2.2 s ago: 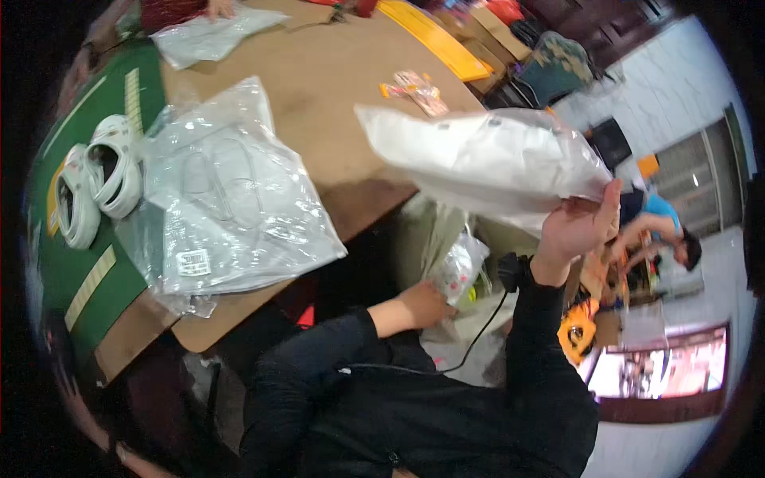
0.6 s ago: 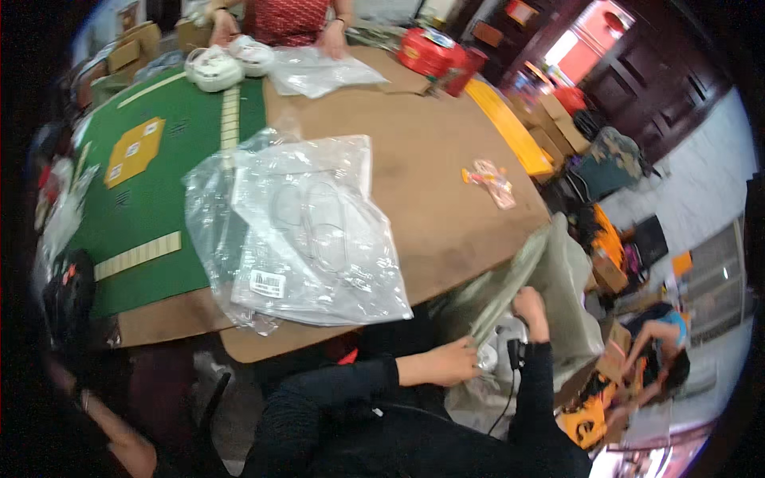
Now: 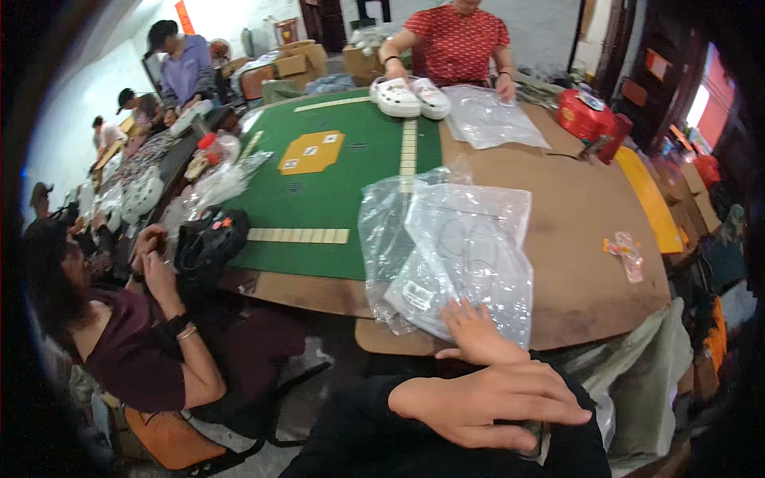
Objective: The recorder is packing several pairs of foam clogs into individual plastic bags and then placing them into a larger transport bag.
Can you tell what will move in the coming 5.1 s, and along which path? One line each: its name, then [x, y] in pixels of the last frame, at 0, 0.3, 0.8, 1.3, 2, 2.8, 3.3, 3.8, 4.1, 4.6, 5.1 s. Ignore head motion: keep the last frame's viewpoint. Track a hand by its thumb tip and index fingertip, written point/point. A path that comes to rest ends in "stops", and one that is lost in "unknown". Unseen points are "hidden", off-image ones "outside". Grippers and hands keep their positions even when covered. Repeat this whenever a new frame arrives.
plastic bag with slipper outline: [469, 257] [476, 263] [459, 246] [427, 237] stops
left hand: [523, 455]/[579, 416] outside unknown
right hand: [439, 357]/[440, 312] [457, 358]/[447, 322] [481, 299]/[472, 272] [419, 311]/[414, 290] stops

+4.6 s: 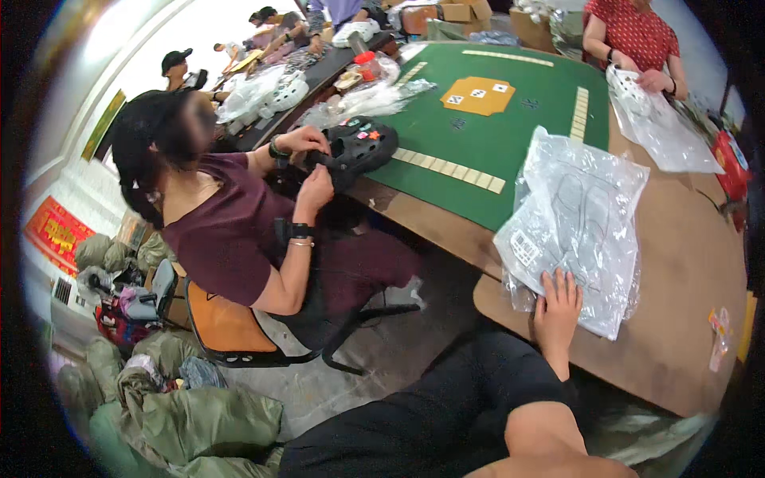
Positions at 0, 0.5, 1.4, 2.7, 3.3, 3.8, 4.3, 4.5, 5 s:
frosted plastic bag with logo: hidden hidden hidden hidden [443, 14] [555, 157] [549, 136] [558, 85] [641, 61]
frosted plastic bag with logo: hidden hidden hidden hidden hidden [557, 203] [545, 193] [563, 186] [573, 190]
left hand: outside outside/[529, 466] outside [561, 174]/[524, 133] [412, 48]/[436, 51] [525, 150]/[539, 148] [482, 160]/[514, 167] [479, 164]/[506, 181] [516, 237]/[518, 223]
right hand: [544, 298]/[548, 274] [537, 298]/[542, 275] [543, 299]/[547, 274] [539, 300]/[545, 276] [528, 296]/[554, 268] [553, 291]/[581, 267] [608, 215]/[603, 189] [640, 127]/[631, 117] [675, 98]/[672, 98]

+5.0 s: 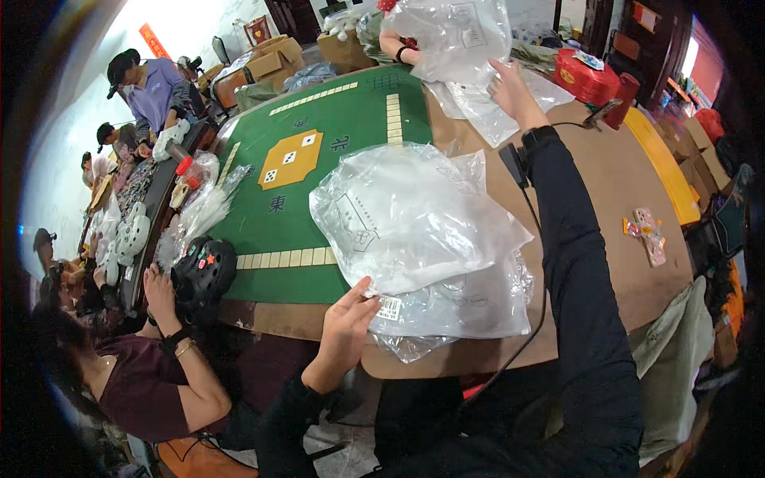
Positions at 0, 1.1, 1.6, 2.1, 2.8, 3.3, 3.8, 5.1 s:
frosted plastic bag with logo: [452, 36] [389, 79] stops
frosted plastic bag with logo: [412, 221] [424, 236] [442, 27] [455, 63] hidden hidden hidden hidden
frosted plastic bag with slipper label: hidden hidden hidden hidden [437, 142] [615, 121] [493, 186] [422, 233]
left hand: [372, 301]/[373, 281] [460, 340]/[460, 293] [464, 348]/[465, 315] [465, 351]/[465, 316] [464, 347]/[462, 315] [472, 341]/[467, 310] stops
right hand: [500, 55]/[498, 55] [513, 255]/[491, 219] [481, 51]/[487, 32] [447, 191]/[449, 180] [481, 155]/[494, 140] [662, 129]/[647, 121] [494, 111]/[473, 124] [383, 291]/[394, 285]

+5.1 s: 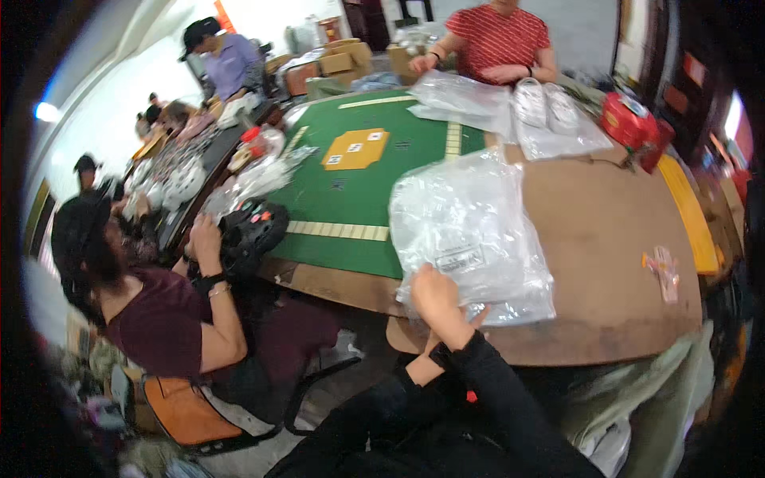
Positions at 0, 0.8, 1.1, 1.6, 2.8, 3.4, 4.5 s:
frosted plastic bag with slipper label: [460, 233] [480, 240] [479, 250] stops
pair of black clogs with charms: [249, 235] [249, 235] [249, 235] [249, 235] [249, 235] [409, 169] [405, 105]
left hand: [486, 338]/[487, 305] [452, 333]/[451, 297] [454, 331]/[457, 301] [451, 330]/[457, 308] [464, 334]/[469, 306] [471, 334]/[474, 307] [473, 334]/[477, 307]
right hand: [416, 277]/[427, 274] [469, 323]/[481, 297] [464, 319]/[479, 293] [459, 328]/[466, 303] [491, 315]/[491, 290] [443, 171]/[438, 154] [452, 102]/[437, 86]

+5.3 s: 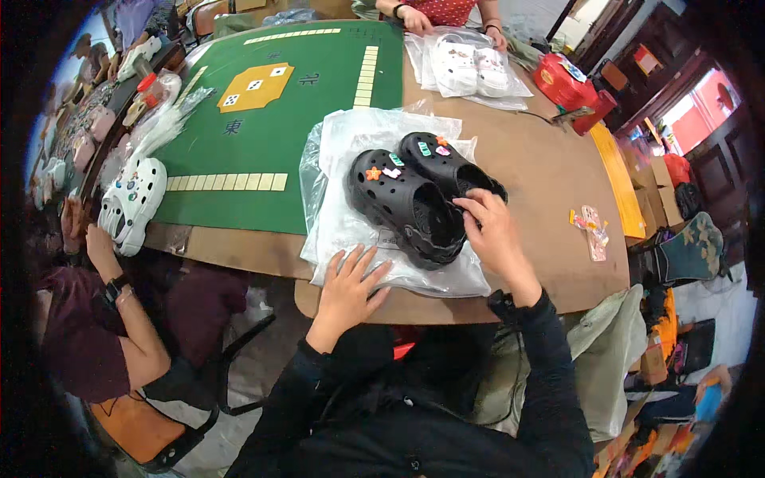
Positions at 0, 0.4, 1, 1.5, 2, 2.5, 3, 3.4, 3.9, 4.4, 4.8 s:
frosted plastic bag with slipper label: [388, 203] [388, 203] [388, 203] [388, 203] [388, 203] [388, 194] [380, 191] [385, 190] [387, 189] [425, 181] [422, 185]
pair of black clogs with charms: [424, 194] [427, 191] [446, 206] [520, 238] [534, 243] [526, 240] [544, 239] [536, 262] [522, 291] [463, 336] [485, 297]
left hand: [386, 289]/[388, 264] [384, 287]/[388, 264] [380, 292]/[386, 261] [364, 277]/[368, 246] [347, 279]/[348, 266] [353, 279]/[358, 265] [348, 291]/[367, 274] [357, 280]/[366, 273] [360, 281]/[381, 258] [381, 278]/[417, 239] [389, 309]/[434, 280]
right hand: [466, 219]/[459, 203] [431, 207]/[426, 196] [458, 255]/[450, 239] [527, 247]/[521, 232] [547, 233]/[546, 231] [522, 242]/[539, 223] [545, 265]/[552, 251] [540, 296]/[555, 284] [537, 321]/[546, 302] [500, 343]/[486, 318] [502, 315]/[509, 298]

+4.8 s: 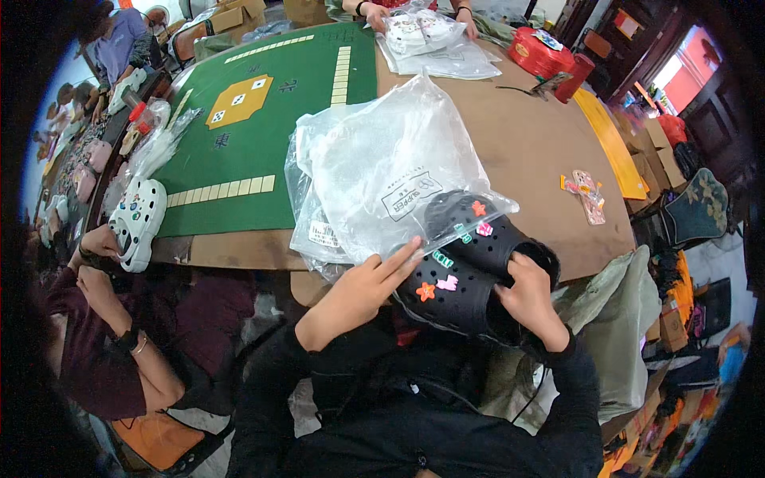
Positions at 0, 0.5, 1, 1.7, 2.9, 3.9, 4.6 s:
frosted plastic bag with slipper label: [400, 167] [392, 173] [369, 176] [411, 159] [408, 165] [459, 137] [477, 142]
pair of black clogs with charms: [469, 265] [456, 259] [442, 239] [449, 230] [426, 231] [476, 50] [483, 97]
left hand: [380, 290]/[419, 256] [399, 276]/[412, 252] [441, 308]/[465, 293] [390, 250]/[372, 211] [362, 259]/[350, 235] [369, 35]/[376, 38] [381, 81]/[376, 90]
right hand: [496, 287]/[501, 269] [479, 290]/[492, 276] [461, 276]/[473, 264] [458, 249]/[469, 250] [471, 203]/[466, 190] [558, 59]/[553, 74] [592, 74]/[584, 91]

